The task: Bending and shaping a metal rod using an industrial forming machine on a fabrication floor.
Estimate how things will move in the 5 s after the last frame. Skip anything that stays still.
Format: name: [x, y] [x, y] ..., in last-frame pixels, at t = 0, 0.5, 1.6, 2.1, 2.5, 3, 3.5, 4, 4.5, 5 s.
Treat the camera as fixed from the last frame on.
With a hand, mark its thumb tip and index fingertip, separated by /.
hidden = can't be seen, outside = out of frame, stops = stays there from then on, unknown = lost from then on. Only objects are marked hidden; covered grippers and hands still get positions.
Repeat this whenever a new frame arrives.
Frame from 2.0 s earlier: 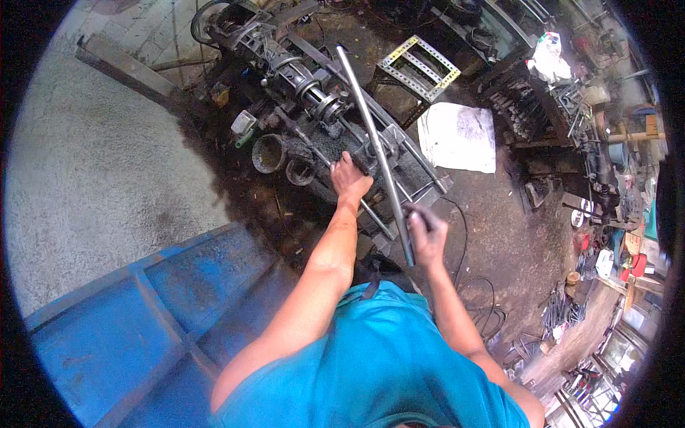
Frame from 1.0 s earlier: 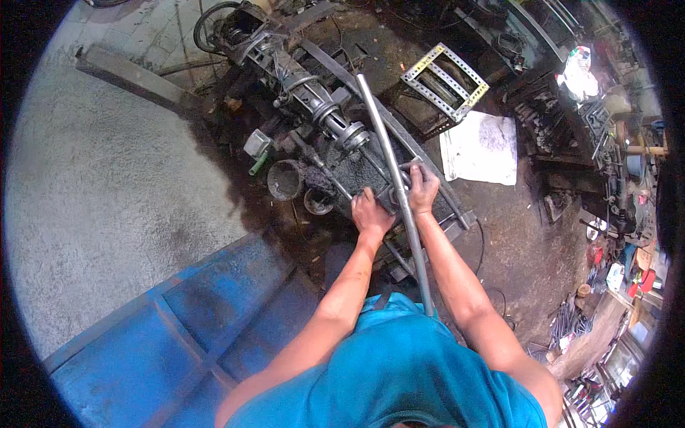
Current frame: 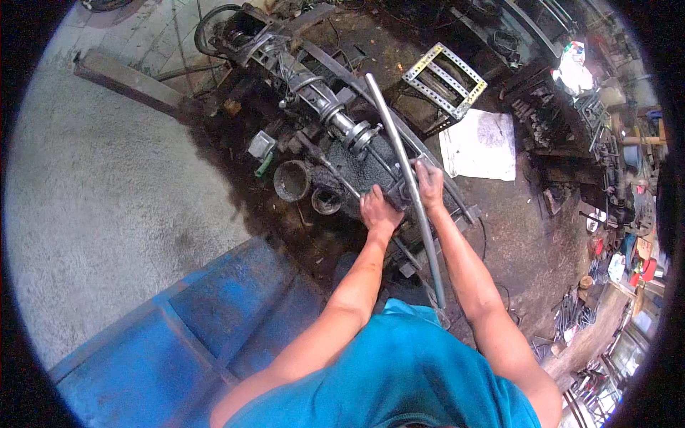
left hand: [401, 204]/[380, 190] [399, 206]/[380, 192] [384, 208]/[376, 195] [401, 203]/[379, 189] [393, 206]/[381, 187] [396, 209]/[381, 184] [391, 205]/[380, 186] stops
right hand: [419, 162]/[410, 163] [418, 163]/[410, 165] [419, 165]/[409, 164] [441, 253]/[437, 249] [438, 277]/[440, 278] [438, 280]/[443, 277] [435, 276]/[445, 259] stops

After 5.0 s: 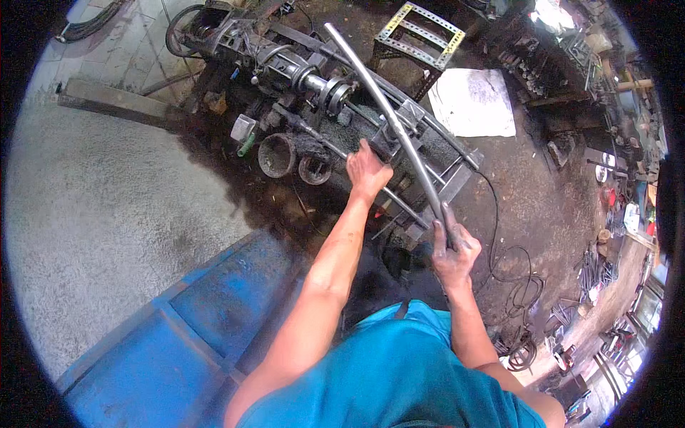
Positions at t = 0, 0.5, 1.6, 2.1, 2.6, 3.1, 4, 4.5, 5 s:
right hand: [440, 222]/[447, 202] [440, 224]/[447, 203] [442, 225]/[450, 224] [445, 224]/[451, 226] [447, 223]/[449, 229] [458, 223]/[456, 222] [475, 254]/[466, 223] [450, 224]/[454, 212] [446, 222]/[451, 215]

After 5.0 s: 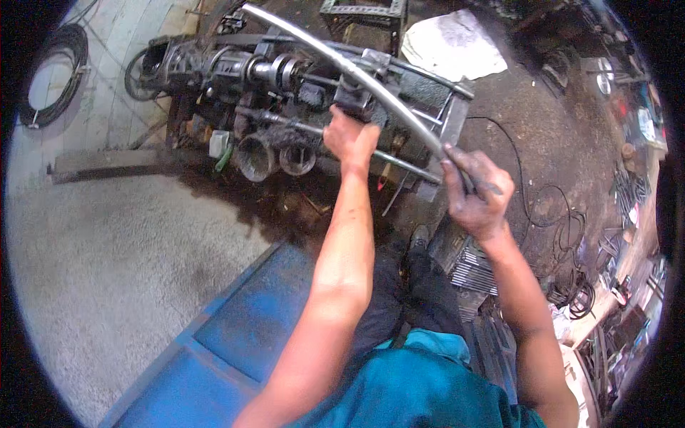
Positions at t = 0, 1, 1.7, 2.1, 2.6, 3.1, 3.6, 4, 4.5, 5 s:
long steel handle bar: [362, 77] [350, 72] [347, 68] [346, 68] [349, 70] [355, 77] [351, 73] stops
right hand: [450, 161]/[452, 148] [446, 163]/[454, 157] [446, 165]/[455, 156] [448, 164]/[457, 157] [452, 163]/[458, 156] [464, 153]/[462, 153] [463, 152]/[460, 152] [465, 152]/[462, 151] stops

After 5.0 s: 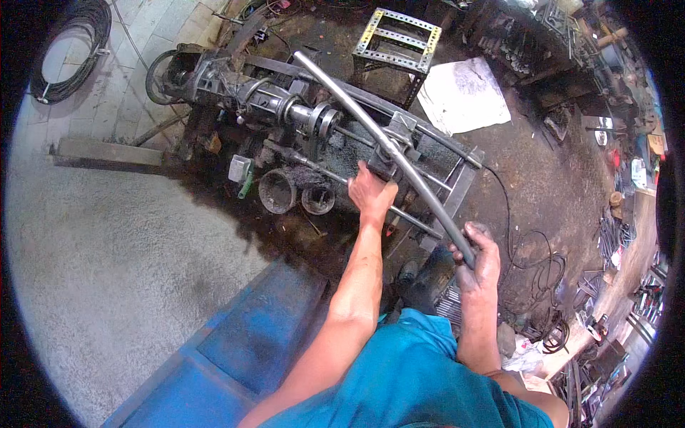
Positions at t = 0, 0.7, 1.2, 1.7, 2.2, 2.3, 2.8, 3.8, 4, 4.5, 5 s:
long steel handle bar: [385, 143] [391, 151] [387, 153] [371, 158] [396, 151] [396, 150] [393, 151] [393, 147] [393, 147] [394, 145] [387, 140]
sliding metal vise carriage: [389, 150] [384, 151] [386, 155] [383, 158] [392, 167] [393, 167] [392, 164] [391, 163] stops
left hand: [393, 176]/[370, 167] [384, 180]/[362, 165] [389, 177]/[366, 164] [353, 193]/[360, 195] [356, 199]/[367, 210] [354, 202]/[368, 209] [349, 191]/[368, 201] stops
right hand: [471, 226]/[468, 226] [474, 228]/[467, 227] [465, 233]/[456, 225] [405, 118]/[403, 107] [389, 110]/[397, 116] [388, 111]/[396, 116] [389, 112]/[395, 116] [385, 109]/[394, 116] [384, 109]/[395, 118] [385, 110]/[395, 118] [314, 61]/[320, 79]

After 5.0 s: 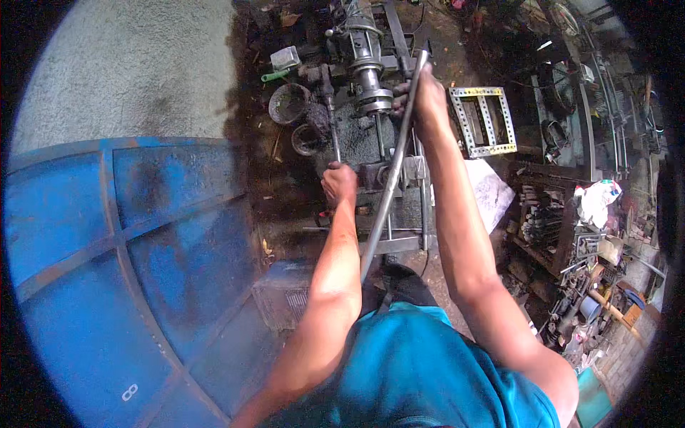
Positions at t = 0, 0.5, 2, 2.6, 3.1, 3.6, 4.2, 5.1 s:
right hand: [425, 68]/[411, 79] [416, 53]/[413, 74] [407, 46]/[416, 64] [413, 47]/[417, 69] [414, 49]/[416, 71] [415, 48]/[416, 69] [417, 47]/[416, 68] [421, 47]/[419, 68]

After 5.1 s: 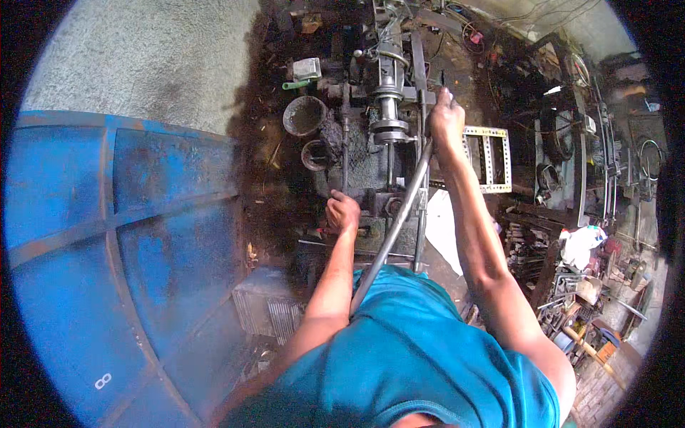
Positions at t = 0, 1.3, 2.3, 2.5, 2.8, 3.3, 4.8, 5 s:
long steel handle bar: [408, 201] [405, 194] [408, 194] [406, 217] [406, 236] [403, 221] [404, 209] [404, 210]
sliding metal vise carriage: [390, 203] [388, 194] [389, 191] [390, 204] [388, 218] [384, 207] [395, 187] [395, 187]
left hand: [335, 190]/[341, 203] [333, 188]/[338, 199] [335, 182]/[340, 193] [335, 190]/[342, 201] [339, 194]/[343, 201] [345, 182]/[355, 185] [349, 167]/[359, 170] [349, 167]/[360, 170]
right hand: [445, 86]/[438, 105] [439, 85]/[442, 99] [358, 278]/[353, 279] [357, 299]/[353, 298] [353, 319]/[359, 311] [358, 302]/[368, 303] [382, 302]/[383, 300] [383, 302]/[384, 300]

